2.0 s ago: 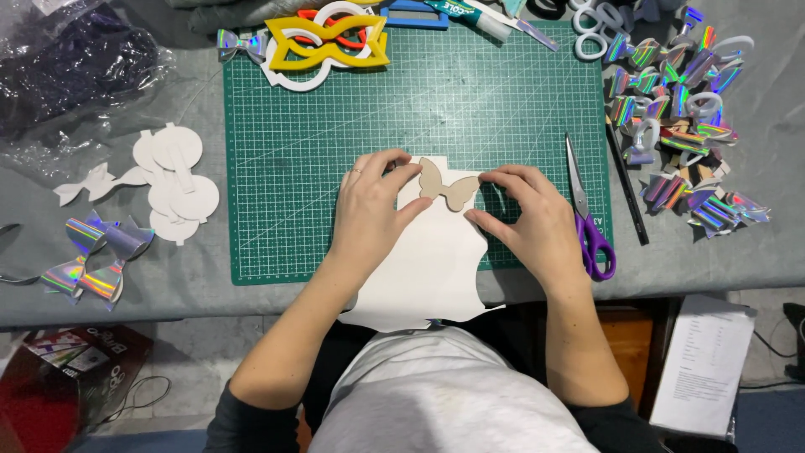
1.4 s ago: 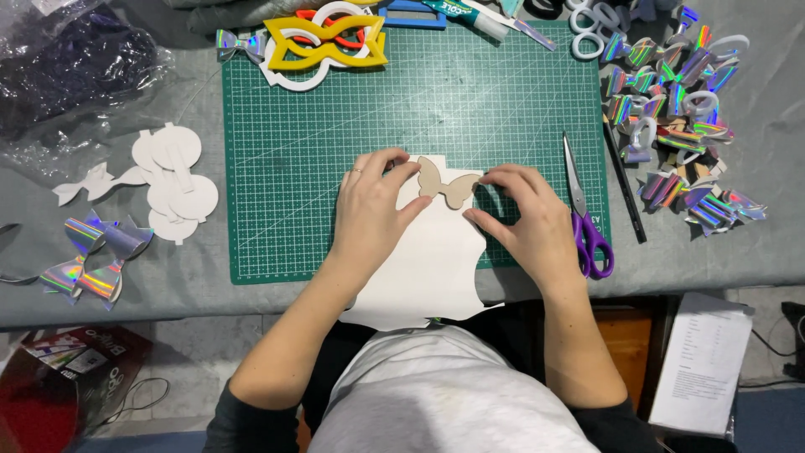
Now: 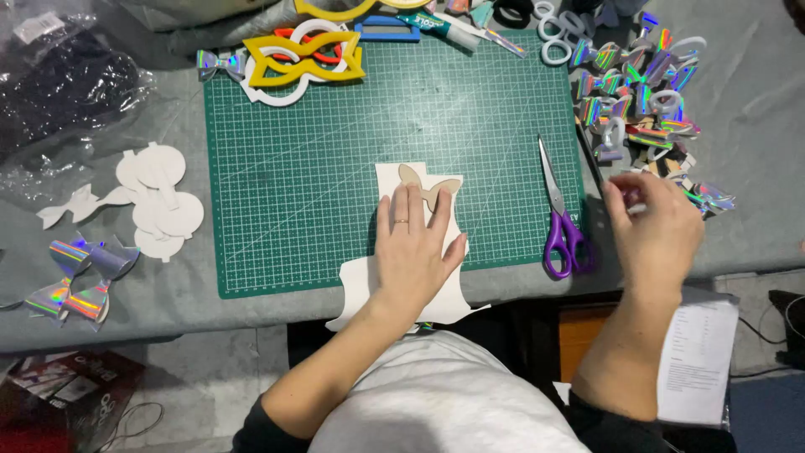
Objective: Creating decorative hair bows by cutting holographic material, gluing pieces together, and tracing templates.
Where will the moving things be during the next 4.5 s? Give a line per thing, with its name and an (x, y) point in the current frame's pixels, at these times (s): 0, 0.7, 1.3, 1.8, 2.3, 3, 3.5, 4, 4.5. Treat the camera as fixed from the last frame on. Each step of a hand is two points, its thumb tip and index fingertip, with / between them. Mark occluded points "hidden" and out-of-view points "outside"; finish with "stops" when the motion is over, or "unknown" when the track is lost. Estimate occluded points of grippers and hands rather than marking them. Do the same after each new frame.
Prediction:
black pencil: (595, 172) (667, 177) (564, 140) (541, 150) (531, 153) (482, 157) (472, 152) (453, 128) (451, 134)
right hand: (605, 186)/(616, 187) (676, 190)/(690, 187) (506, 161)/(515, 155) (489, 158)/(504, 154) (482, 161)/(501, 157) (443, 172)/(460, 165) (431, 170)/(447, 163) (419, 150)/(434, 142) (415, 150)/(430, 143)

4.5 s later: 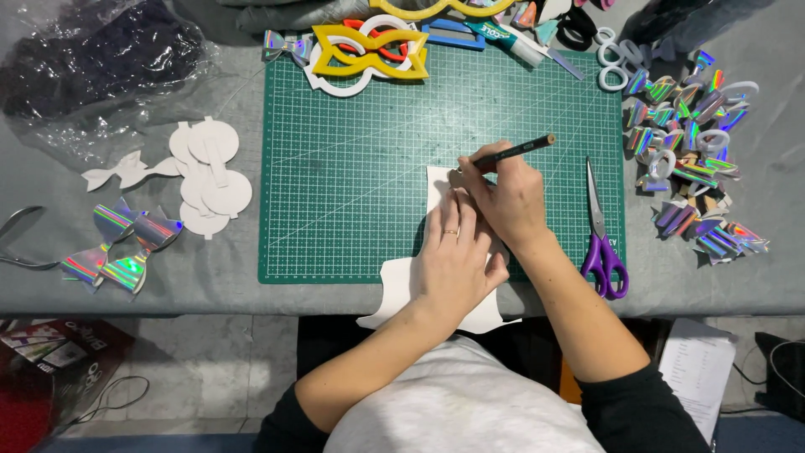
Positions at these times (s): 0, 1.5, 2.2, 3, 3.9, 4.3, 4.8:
black pencil: (504, 154) (504, 161) (506, 176) (601, 167) (574, 177) (566, 182) (553, 190)
left hand: (497, 254)/(477, 214) (496, 250)/(471, 226) (504, 253)/(471, 255) (491, 242)/(483, 192) (459, 222)/(482, 188) stops
right hand: (460, 163)/(477, 159) (454, 175)/(472, 168) (454, 189)/(471, 181) (537, 166)/(555, 166) (518, 175)/(539, 178) (508, 184)/(527, 185) (499, 193)/(519, 194)

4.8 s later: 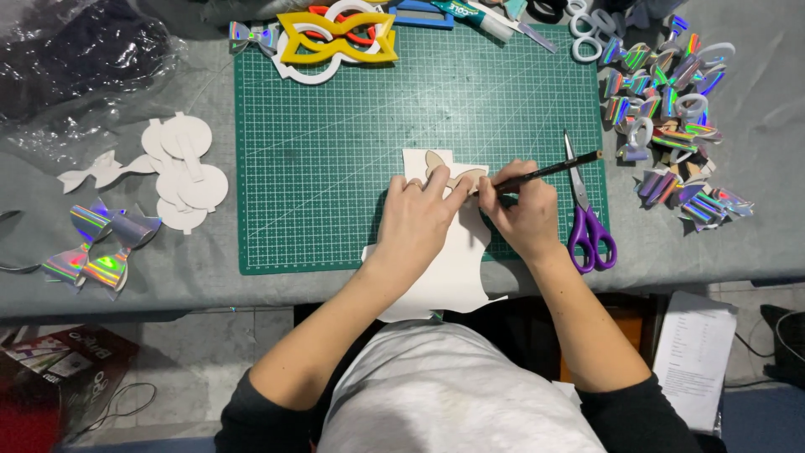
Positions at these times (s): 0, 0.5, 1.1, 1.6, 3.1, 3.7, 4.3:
tan butterfly-shaped template: (453, 180) (453, 180) (453, 180) (453, 180) (462, 187) (454, 190) (410, 305)
black pencil: (536, 174) (529, 176) (524, 174) (516, 174) (538, 280) (523, 296) (533, 301)
left hand: (439, 208)/(467, 175) (448, 184)/(474, 171) (448, 177)/(470, 183) (448, 188)/(468, 187) (450, 188)/(460, 170) (437, 188)/(439, 163) (390, 293)/(386, 273)
right hand: (482, 180)/(502, 180) (477, 185)/(498, 180) (468, 184)/(489, 178) (463, 179)/(482, 176) (514, 236)/(515, 227) (490, 272)/(493, 253) (498, 265)/(503, 249)

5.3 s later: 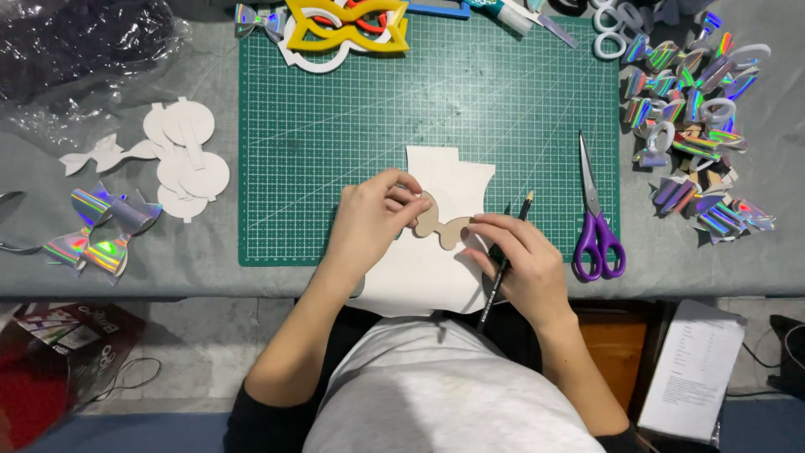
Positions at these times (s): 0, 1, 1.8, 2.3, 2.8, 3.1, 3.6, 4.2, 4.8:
tan butterfly-shaped template: (441, 225) (452, 229) (454, 219) stops
black pencil: (506, 262) (518, 253) (511, 264) (513, 259) (515, 264) (526, 267) (512, 259) stops
left hand: (426, 202)/(419, 192) (441, 213)/(425, 192) (422, 237)/(436, 230) (441, 239)/(428, 208) (437, 237)/(426, 211) (434, 232)/(424, 209) (442, 239)/(429, 206) (436, 234)/(428, 208) (435, 233)/(427, 206)
right hand: (467, 252)/(475, 227) (475, 251)/(489, 216) (475, 246)/(490, 231) (475, 247)/(490, 231) (479, 248)/(494, 233) (503, 242)/(510, 224) (476, 245)/(486, 226) stops

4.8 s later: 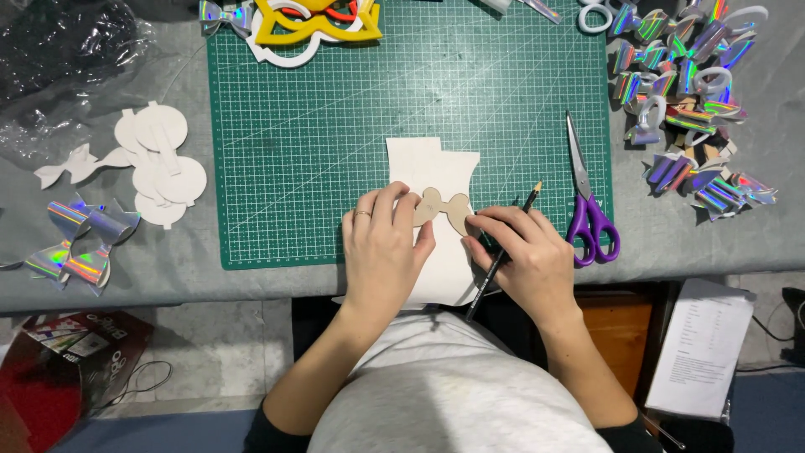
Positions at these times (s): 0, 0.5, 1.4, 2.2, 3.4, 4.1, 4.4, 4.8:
black pencil: (503, 250) (503, 251) (505, 253) (506, 251) (569, 216) (567, 207) (566, 203) (556, 195)
left hand: (425, 226)/(414, 199) (426, 225)/(415, 199) (427, 226)/(418, 198) (443, 235)/(434, 204) (456, 269)/(463, 217) stops
right hand: (467, 237)/(474, 218) (469, 237)/(474, 219) (470, 240)/(476, 221) (473, 238)/(476, 219) (501, 219)/(524, 216) (497, 215)/(519, 214) (499, 208)/(518, 210) (491, 200)/(515, 199)

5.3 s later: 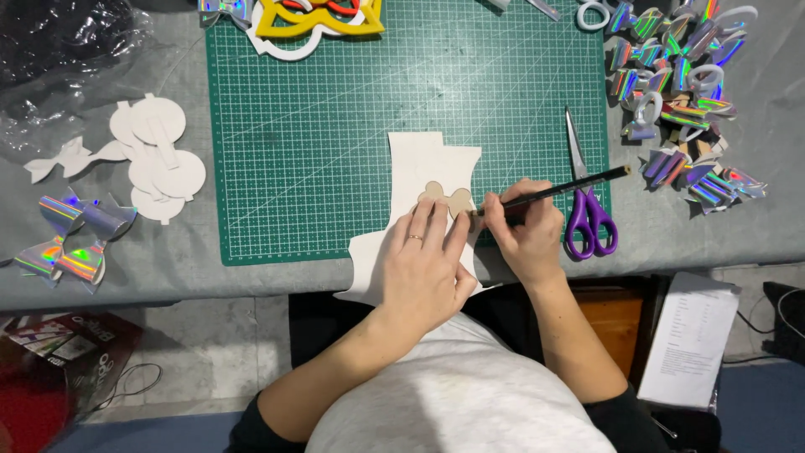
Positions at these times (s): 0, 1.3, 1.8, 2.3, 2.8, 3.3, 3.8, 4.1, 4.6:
black pencil: (550, 191) (544, 174) (527, 176) (508, 173) (496, 156) (490, 166) (485, 174) (485, 176) (478, 178)
right hand: (487, 197)/(511, 197) (485, 175)/(508, 175) (468, 178)/(493, 175) (451, 182)/(473, 177) (440, 168)/(461, 163) (433, 175)/(455, 168) (427, 184)/(449, 176) (427, 189)/(448, 178) (420, 201)/(440, 186)

